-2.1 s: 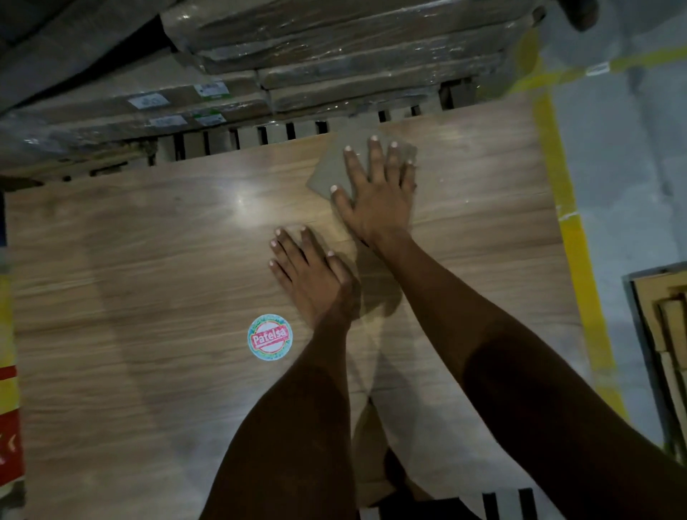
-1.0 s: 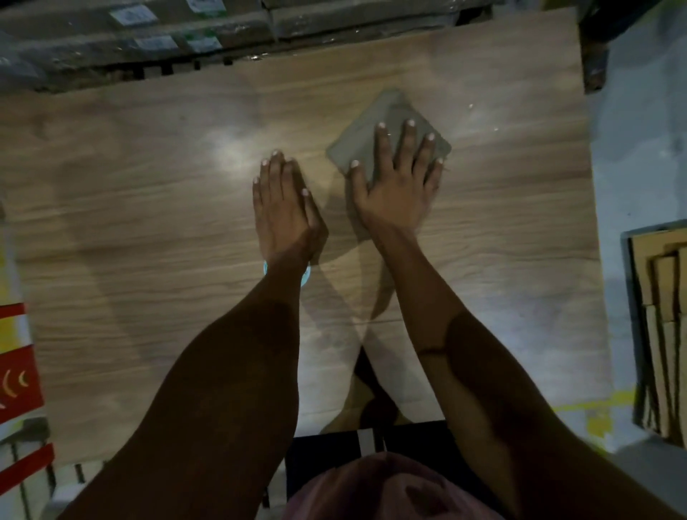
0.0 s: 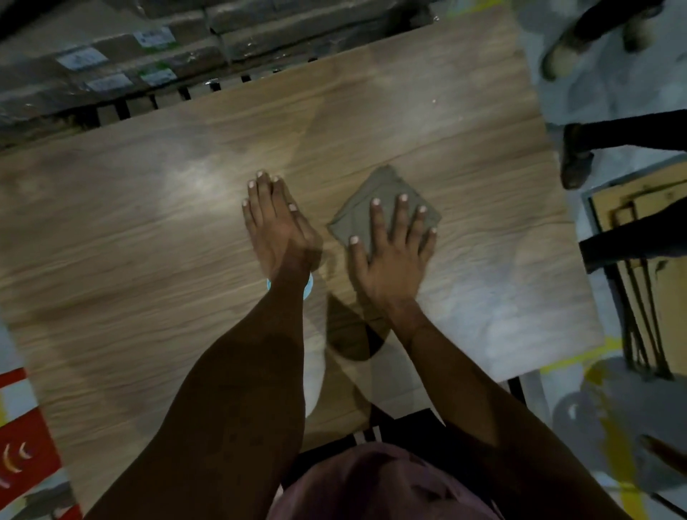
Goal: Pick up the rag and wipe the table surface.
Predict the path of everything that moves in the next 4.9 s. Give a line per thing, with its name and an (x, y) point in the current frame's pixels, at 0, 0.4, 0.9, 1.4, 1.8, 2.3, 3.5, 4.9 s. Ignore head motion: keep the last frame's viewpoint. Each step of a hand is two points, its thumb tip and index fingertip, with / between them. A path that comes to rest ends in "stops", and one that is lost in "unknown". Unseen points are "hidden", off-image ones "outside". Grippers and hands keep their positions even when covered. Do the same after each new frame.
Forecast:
folded gray-brown rag: (384, 218) (406, 236) (404, 300) (426, 354) (487, 352) (544, 327) (461, 233) (434, 97)
left hand: (287, 209)/(271, 178) (287, 207)/(271, 180) (294, 208)/(273, 179) (319, 222)/(305, 210) (412, 267)/(380, 238) (410, 265)/(376, 236) (401, 268)/(378, 238) (394, 204)/(357, 174)
right hand: (357, 240)/(381, 203) (377, 254)/(406, 221) (375, 317)/(403, 283) (403, 375)/(423, 338) (460, 367)/(489, 334) (513, 333)/(549, 310) (432, 253)/(458, 216) (413, 122)/(429, 78)

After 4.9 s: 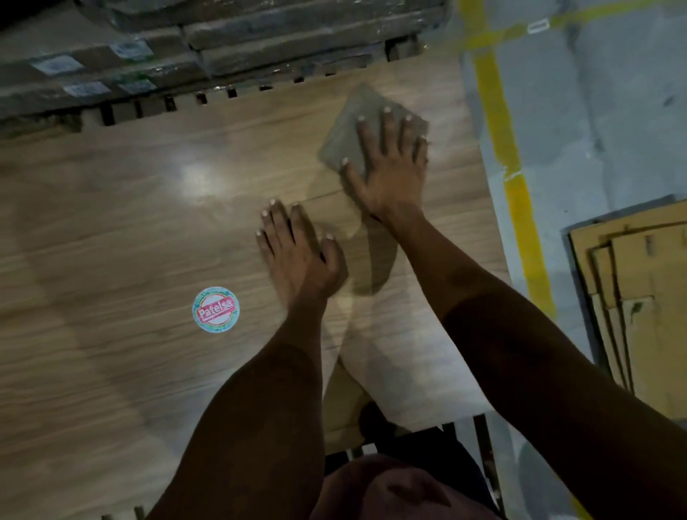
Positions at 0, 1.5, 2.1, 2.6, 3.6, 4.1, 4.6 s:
folded gray-brown rag: (372, 137) (459, 207) (498, 349) (429, 385) (336, 382) (255, 470) (119, 509)
left hand: (326, 239)/(292, 207) (324, 241)/(291, 207) (331, 243)/(309, 220) (336, 280)/(325, 241) (223, 438)/(232, 415) (221, 490)/(228, 458) outside/(107, 508)
right hand: (350, 160)/(370, 118) (431, 223)/(464, 196) (470, 343)/(510, 342) (394, 388)/(434, 368) (324, 408)/(331, 392) (259, 470)/(266, 438) (140, 508)/(143, 480)

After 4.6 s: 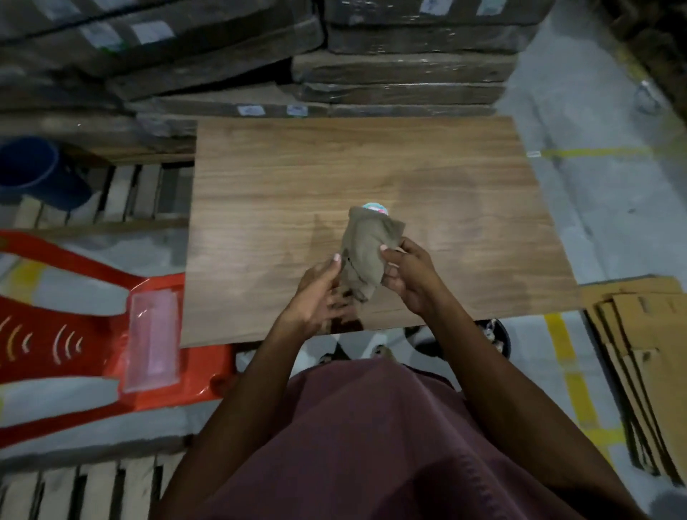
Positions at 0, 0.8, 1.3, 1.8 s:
folded gray-brown rag: (367, 251) (136, 316) (129, 345) (145, 346)
left hand: (343, 257)/(348, 262) (120, 331)/(112, 330) (126, 359)/(117, 363) (167, 359)/(170, 363)
right hand: (379, 252)/(379, 242) (167, 296)/(166, 293) (155, 327)/(160, 325) (150, 320)/(144, 321)

